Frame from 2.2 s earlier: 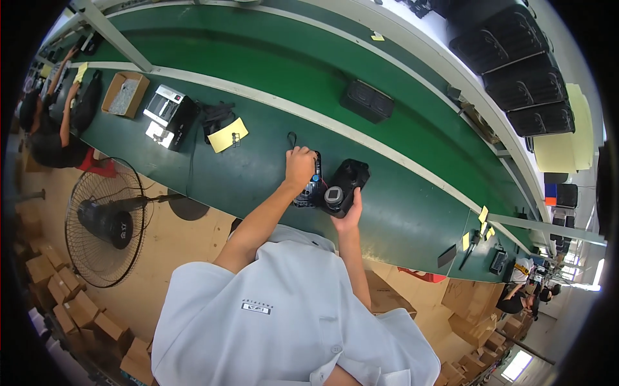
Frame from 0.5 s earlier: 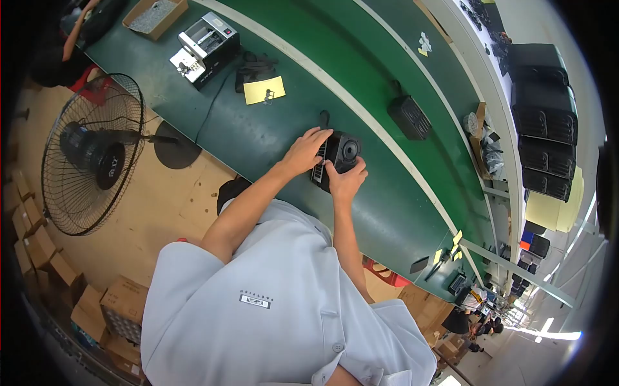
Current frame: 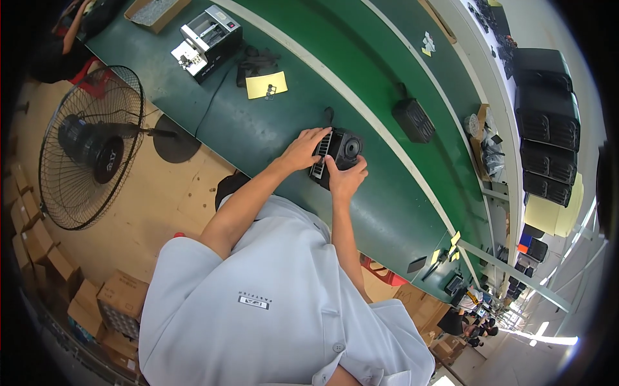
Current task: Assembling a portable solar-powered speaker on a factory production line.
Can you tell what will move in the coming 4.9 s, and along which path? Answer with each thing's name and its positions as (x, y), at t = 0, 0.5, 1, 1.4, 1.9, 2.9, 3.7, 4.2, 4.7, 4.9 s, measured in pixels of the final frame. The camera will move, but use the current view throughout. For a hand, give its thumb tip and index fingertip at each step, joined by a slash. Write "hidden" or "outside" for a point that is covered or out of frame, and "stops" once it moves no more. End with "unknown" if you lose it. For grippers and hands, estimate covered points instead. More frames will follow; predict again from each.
black speaker rear housing with solar panel and strap: (322, 157) (323, 158) (323, 158) (326, 156) (329, 167) (326, 183) (327, 185) (318, 179) (377, 199) (374, 196)
black speaker front cover with driver: (343, 156) (343, 156) (341, 154) (342, 155) (339, 168) (325, 186) (329, 185) (320, 179) (396, 206) (392, 199)
left hand: (319, 158)/(329, 128) (321, 159)/(330, 130) (320, 158)/(325, 132) (317, 132)/(330, 123) (321, 138)/(321, 136) (327, 159)/(320, 157) (334, 161)/(326, 159) (330, 158)/(323, 154) (362, 222)/(378, 164) (360, 216)/(384, 167)
right hand: (328, 158)/(361, 157) (326, 158)/(358, 156) (324, 159)/(357, 153) (323, 162)/(358, 152) (325, 150)/(337, 129) (354, 181)/(348, 186) (350, 180)/(353, 181) (343, 171)/(337, 171) (414, 227)/(412, 183) (401, 208)/(404, 201)

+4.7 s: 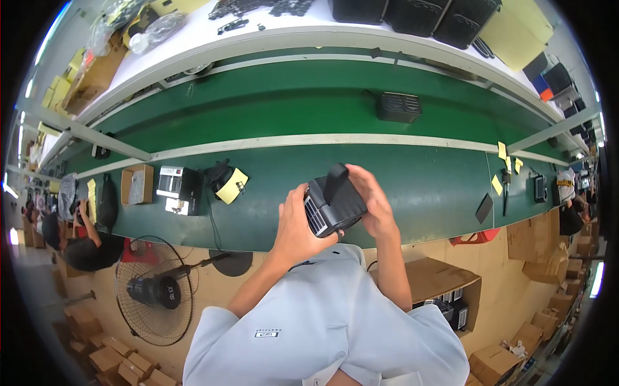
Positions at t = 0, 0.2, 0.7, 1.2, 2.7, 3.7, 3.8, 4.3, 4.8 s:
black speaker rear housing with solar panel and strap: (323, 208) (319, 208) (317, 209) (321, 229) (309, 227) (301, 211) (303, 205) (299, 215) (288, 227)
black speaker front cover with driver: (347, 200) (338, 198) (328, 201) (320, 225) (309, 226) (315, 212) (322, 203) (325, 208) (314, 218)
left hand: (338, 233)/(304, 183) (331, 230)/(303, 183) (326, 227)/(307, 190) (325, 226)/(330, 215) (335, 226)/(333, 213) (307, 231)/(298, 200) (311, 228)/(294, 193) (314, 239)/(286, 196) (308, 249)/(274, 208)
right hand: (365, 207)/(349, 169) (351, 198)/(349, 191) (330, 198)/(334, 188) (342, 211)/(340, 210) (344, 216)/(342, 212) (305, 228)/(315, 201) (325, 208)/(322, 186) (330, 181)/(314, 186) (319, 189)/(300, 193)

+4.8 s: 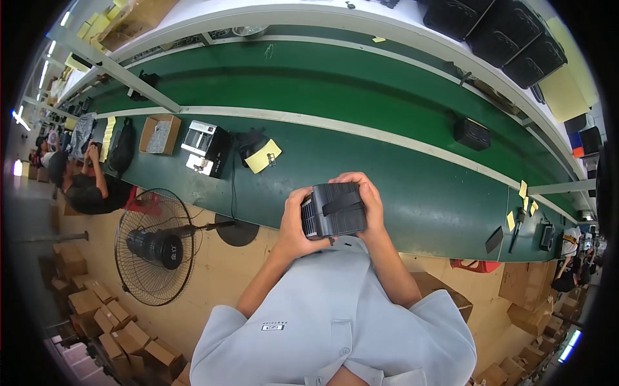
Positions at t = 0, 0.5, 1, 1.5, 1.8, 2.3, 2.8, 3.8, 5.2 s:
black speaker rear housing with solar panel and strap: (322, 212) (316, 214) (321, 243) (326, 253) (326, 247) (323, 228) (322, 228) stops
black speaker front cover with driver: (351, 208) (345, 211) (352, 243) (354, 254) (354, 248) (348, 232) (346, 232) (342, 233) (344, 226)
left hand: (335, 238)/(311, 190) (330, 244)/(303, 192) (334, 280)/(315, 213) (335, 295)/(324, 222) (334, 287)/(321, 214) (331, 259)/(319, 201) (330, 255)/(317, 199) (331, 242)/(319, 193) (318, 205)/(316, 188)
right hand: (366, 181)/(344, 181) (338, 245)/(342, 179) (345, 281)/(340, 211) (366, 284)/(346, 224) (367, 276)/(347, 218) (364, 239)/(342, 200) unknown

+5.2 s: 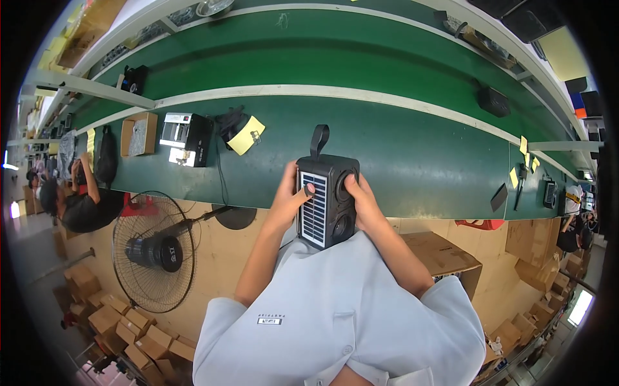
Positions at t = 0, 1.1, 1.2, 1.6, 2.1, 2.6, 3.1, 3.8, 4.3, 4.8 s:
black speaker front cover with driver: (342, 201) (357, 200) (359, 197) (360, 195) (359, 194) (357, 193) (367, 195) (353, 198) stops
left hand: (311, 182)/(307, 163) (272, 186)/(311, 179) (273, 185)/(314, 177) (280, 184)/(324, 176) (283, 184)/(316, 178) (296, 185)/(311, 178) (307, 186)/(312, 174) (321, 185)/(314, 163) stops
right hand: (347, 175)/(335, 165) (358, 189)/(358, 151) (365, 182)/(355, 153) (366, 179)/(359, 150) (363, 177)/(361, 150) (352, 184)/(376, 144) (369, 185)/(378, 150) (346, 196)/(366, 148) stops

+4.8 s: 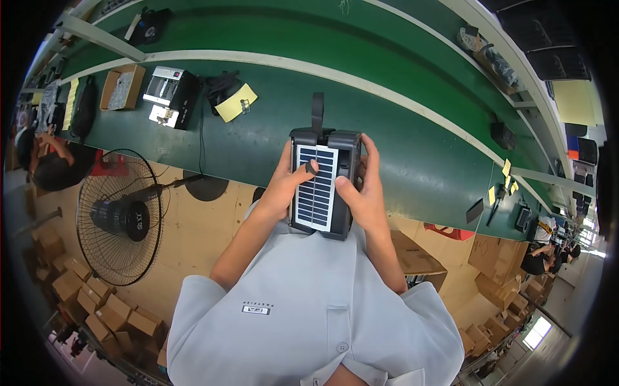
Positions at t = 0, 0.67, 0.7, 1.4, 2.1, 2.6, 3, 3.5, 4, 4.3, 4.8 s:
black speaker rear housing with solar panel and strap: (314, 182) (320, 170) (321, 171) (305, 164) (303, 155) (298, 157) (298, 159) (300, 161) (309, 165) (306, 176) (304, 175)
black speaker front cover with driver: (345, 183) (346, 169) (349, 169) (320, 171) (305, 153) (300, 155) (300, 157) (302, 159) (308, 168) (306, 179) (304, 178)
left hand: (317, 160)/(309, 140) (322, 152)/(311, 128) (323, 152)/(313, 128) (325, 156)/(315, 133) (316, 175)/(326, 133) (309, 179)/(323, 138) (311, 179)/(319, 138) (311, 183)/(325, 144) (327, 164)/(330, 148) (322, 176)/(325, 163) (321, 176)/(325, 165)
right hand: (336, 178)/(365, 137) (353, 157)/(360, 117) (357, 153)/(358, 115) (325, 147)/(344, 143) (348, 141)/(348, 136) (330, 142)/(327, 139) (328, 146)/(326, 144) (333, 152)/(331, 147) (343, 166)/(345, 161) (335, 175)/(338, 169) (334, 175)/(335, 172)

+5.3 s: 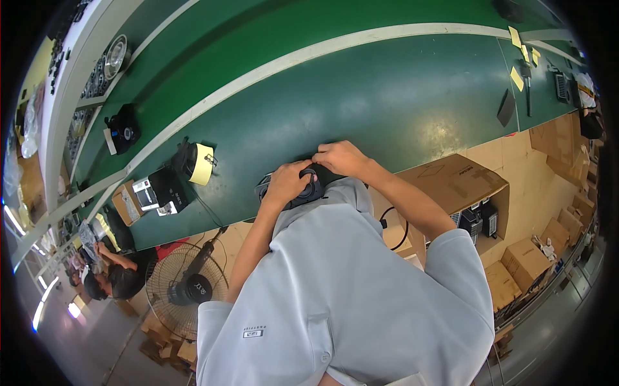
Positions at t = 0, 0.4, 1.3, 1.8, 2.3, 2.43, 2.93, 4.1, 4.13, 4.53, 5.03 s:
black speaker rear housing with solar panel and strap: (292, 185) (292, 186) (293, 183) (289, 186) (293, 185) (293, 185) (290, 181) (303, 217) (303, 217) (301, 221) (299, 221)
black speaker front cover with driver: (294, 188) (294, 189) (297, 187) (295, 190) (298, 188) (298, 187) (309, 175) (332, 185) (332, 185) (330, 186) (327, 184)
left hand: (312, 176)/(310, 162) (310, 175)/(311, 161) (310, 176)/(311, 161) (303, 183)/(304, 162) (305, 174)/(308, 163) (304, 174)/(306, 162) (306, 198)/(290, 162) (248, 206)/(251, 199) (247, 207)/(250, 200) (245, 214)/(242, 207) (242, 215)/(237, 210)
right hand: (321, 161)/(318, 159) (320, 163)/(319, 162) (319, 165)/(317, 162) (314, 164)/(313, 162) (321, 169)/(319, 167) (320, 165)/(318, 163) (307, 168)/(301, 153) (313, 147)/(288, 169) (312, 148)/(287, 171) (305, 153)/(288, 175) (297, 153)/(286, 175)

